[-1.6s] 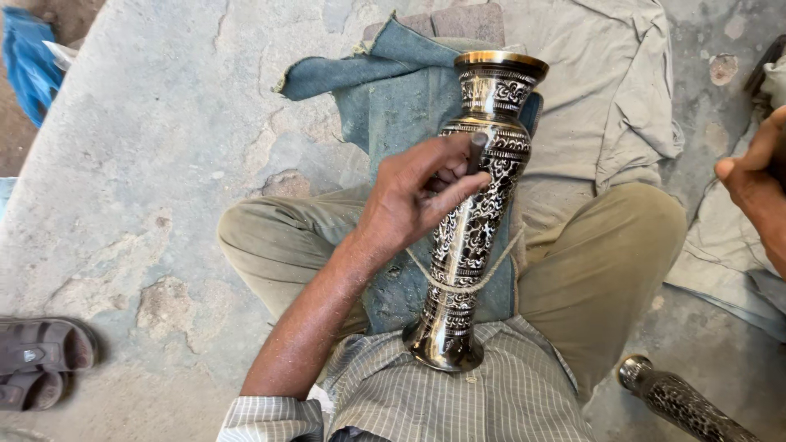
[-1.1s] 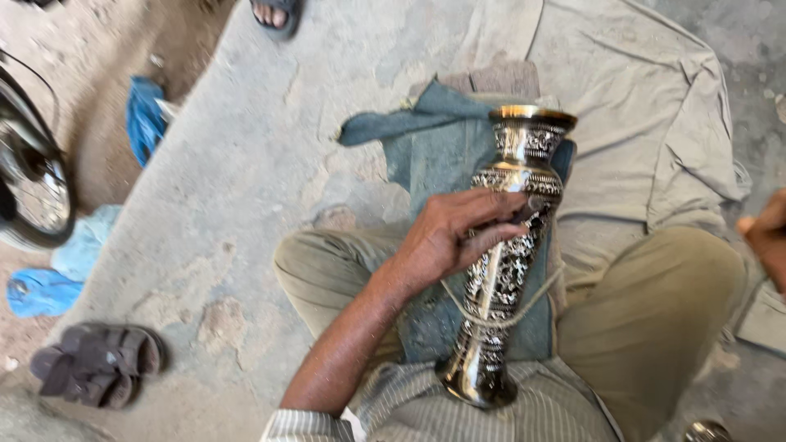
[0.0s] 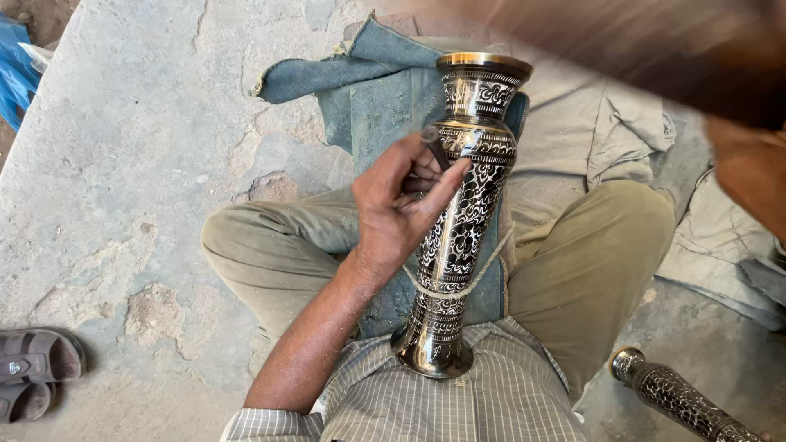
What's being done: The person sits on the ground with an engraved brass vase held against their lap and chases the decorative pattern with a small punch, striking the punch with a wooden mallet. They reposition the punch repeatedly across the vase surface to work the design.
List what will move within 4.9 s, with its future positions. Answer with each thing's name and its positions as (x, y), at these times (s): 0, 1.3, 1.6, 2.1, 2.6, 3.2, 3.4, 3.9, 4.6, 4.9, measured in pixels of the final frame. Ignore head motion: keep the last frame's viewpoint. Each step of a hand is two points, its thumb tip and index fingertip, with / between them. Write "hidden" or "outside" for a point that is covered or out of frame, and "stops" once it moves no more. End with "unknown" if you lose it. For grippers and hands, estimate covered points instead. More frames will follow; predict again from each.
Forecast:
small dark metal punch: (438, 151) (476, 155) (487, 159) (454, 130) (463, 138) (469, 127) (490, 129) (516, 145) (294, 237) (343, 238)
wooden mallet stick: (639, 49) (724, 85) (732, 109) (637, 106) (765, 74) (630, 91) (743, 187) (751, 154) (633, 249) (637, 247)
left hand: (461, 164)/(433, 137) (481, 190)/(469, 146) (484, 192)/(478, 147) (466, 157)/(455, 116) (474, 164)/(465, 122) (480, 156)/(468, 108) (494, 162)/(493, 105) (508, 169)/(516, 125) (299, 252)/(292, 235) (359, 256)/(347, 241)
right hand: (718, 105)/(700, 61) (691, 146)/(692, 135) (689, 178)/(692, 175) (680, 162)/(690, 167) (691, 107)/(708, 108) (705, 103)/(720, 105) (689, 159)/(706, 158) (670, 224)/(696, 211) (586, 273)/(601, 257) (596, 266)/(605, 254)

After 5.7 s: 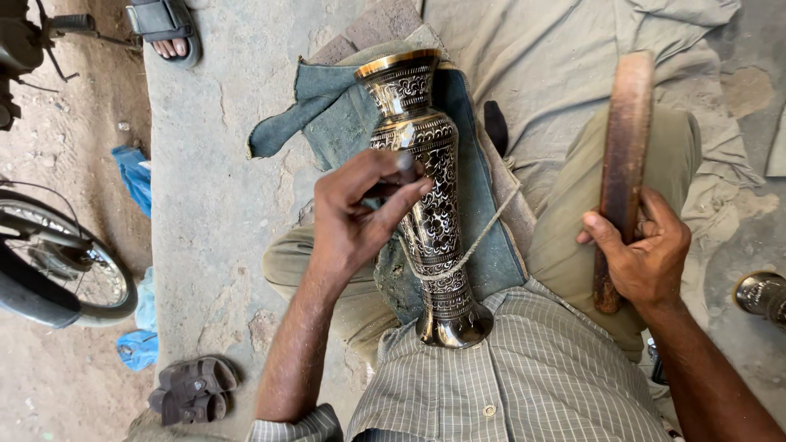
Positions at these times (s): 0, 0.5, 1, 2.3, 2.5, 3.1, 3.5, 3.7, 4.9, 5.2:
small dark metal punch: (408, 172) (465, 144) (477, 149) (491, 153) (440, 147) (443, 163) (444, 160) (443, 160) (432, 150) (429, 151)
wooden mallet stick: (623, 182) (667, 174) (655, 174) (581, 194) (636, 186) (669, 155) (615, 149) (606, 139) (736, 97) (644, 105)
left hand: (425, 192)/(413, 168) (466, 169)/(467, 130) (469, 176)/(476, 132) (478, 172)/(487, 139) (444, 173)/(442, 136) (436, 187)/(445, 142) (438, 185)/(445, 138) (436, 184)/(442, 139) (429, 175)/(429, 127) (426, 177)/(428, 128)
right hand: (592, 216)/(605, 201) (607, 236)/(620, 181) (595, 259)/(607, 238) (595, 250)/(605, 224) (590, 248)/(599, 219) (595, 234)/(608, 204) (642, 188)/(643, 171) (637, 175)/(631, 146) (671, 145)/(685, 118) (700, 132)/(694, 123)

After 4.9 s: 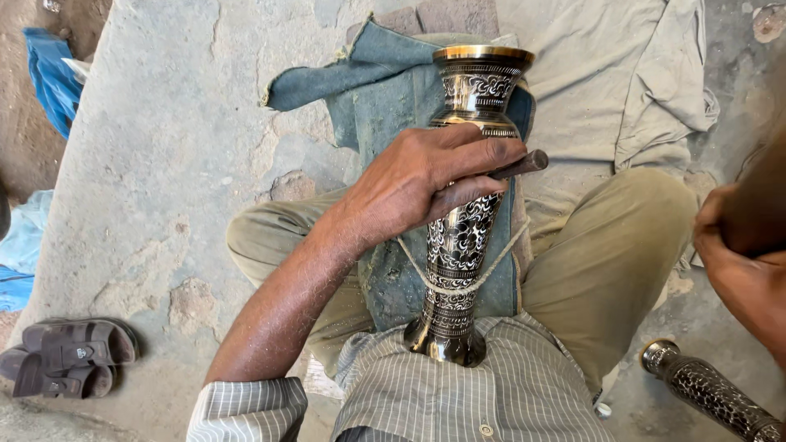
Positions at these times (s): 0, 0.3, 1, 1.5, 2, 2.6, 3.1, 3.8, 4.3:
small dark metal punch: (516, 167) (513, 167) (506, 165) (480, 139) (504, 147) (504, 144) (495, 141) (483, 141) (480, 142)
wooden mallet stick: (759, 203) (654, 182) (778, 174) (748, 189) (785, 120) (759, 105) (753, 88) (620, 139) (608, 142)
left hand: (502, 191)/(523, 143) (498, 192)/(521, 144) (498, 189)/(519, 139) (490, 170)/(493, 123) (498, 174)/(513, 124) (497, 171)/(509, 128) (490, 168)/(497, 120) (479, 168)/(484, 120) (478, 168)/(482, 124)
right hand: (690, 226)/(709, 207) (694, 220)/(690, 211) (723, 206)/(740, 207) (663, 238)/(681, 221) (718, 196)/(733, 195) (695, 187)/(715, 136) (692, 178)/(707, 131) (718, 199)/(712, 145) (714, 184)/(689, 150)

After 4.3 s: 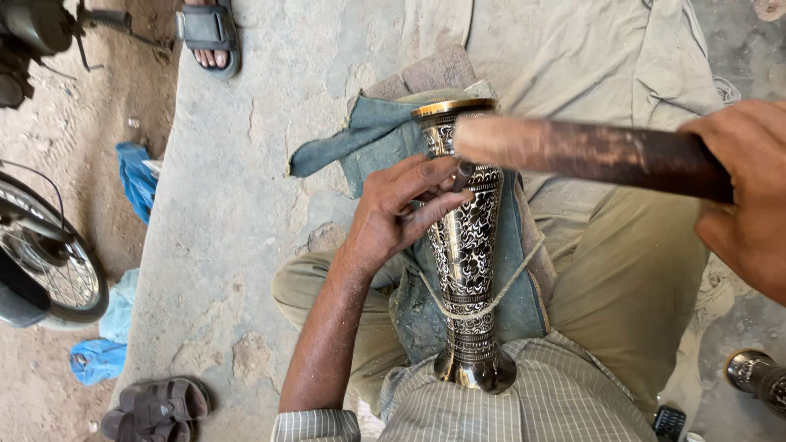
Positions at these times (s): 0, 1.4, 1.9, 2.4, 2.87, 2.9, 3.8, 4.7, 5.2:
small dark metal punch: (461, 179) (465, 171) (460, 172) (461, 167) (465, 166) (465, 165) (472, 171) (499, 211) (496, 226)
wooden mallet stick: (598, 155) (601, 146) (619, 134) (612, 132) (644, 124) (709, 92) (758, 156) (672, 211) (733, 215)
left hand: (464, 202)/(458, 165) (467, 196)/(461, 156) (467, 194)/(451, 170) (469, 192)/(461, 150) (470, 189)/(465, 151) (470, 189)/(465, 150) (477, 189)/(475, 152) (489, 238)/(507, 194) (488, 245)/(509, 209)
right hand: (713, 177)/(679, 149) (703, 182)/(679, 132) (706, 153)/(704, 108) (692, 166)/(699, 131) (728, 179)/(707, 136) (728, 179)/(707, 138) (695, 157)/(711, 138) (648, 289)/(671, 259) (648, 262)/(676, 246)

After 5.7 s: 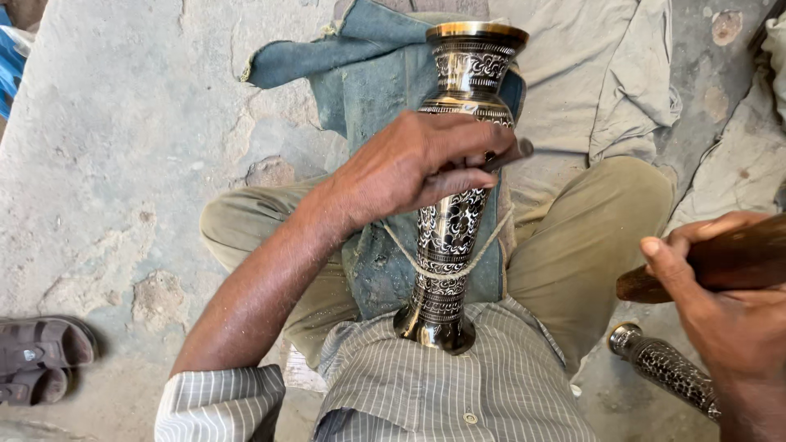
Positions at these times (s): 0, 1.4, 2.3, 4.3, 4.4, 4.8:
small dark metal punch: (504, 158) (512, 164) (505, 167) (288, 210) (304, 197) (409, 117)
wooden mallet stick: (718, 260) (680, 194) (628, 202) hidden hidden (606, 137)
left hand: (499, 188)/(519, 147) (498, 190)/(522, 147) (493, 185)/(512, 143) (288, 217)/(286, 199) (296, 206)/(292, 188) (426, 150)/(412, 130)
right hand: (646, 243)/(678, 238) (647, 238)/(678, 227) (634, 250)/(661, 235) unknown

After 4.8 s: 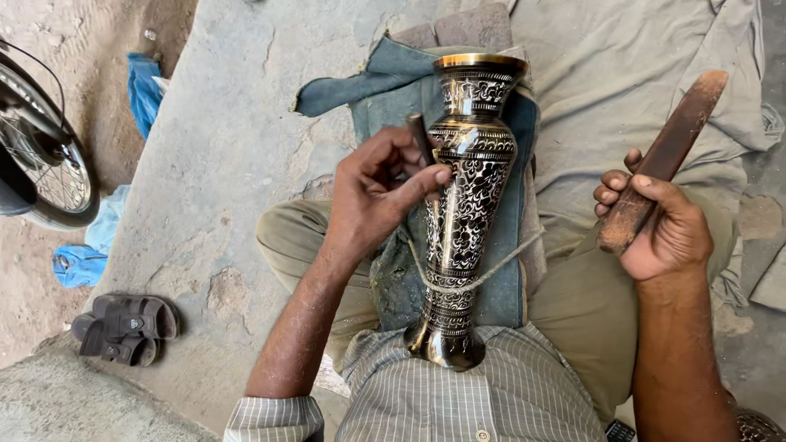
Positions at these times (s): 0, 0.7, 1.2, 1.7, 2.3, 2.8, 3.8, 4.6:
small dark metal punch: (422, 141) (464, 137) (481, 134) (510, 162) (509, 161) (507, 152) (499, 150) (497, 151)
wooden mallet stick: (663, 162) outside (780, 92) outside (693, 170) (664, 162) outside outside
left hand: (439, 172)/(426, 153) (471, 171)/(468, 125) (479, 169)/(475, 122) (499, 185)/(521, 139) (496, 185)/(518, 143) (494, 179)/(516, 132) (488, 178)/(505, 130) (490, 179)/(503, 129)
right hand: (644, 184)/(637, 167) (702, 178)/(713, 142) (745, 198)/(741, 177) (729, 223)/(774, 196) (704, 221)/(719, 203) (718, 220)/(724, 194) (740, 197)/(757, 185) (761, 185)/outside

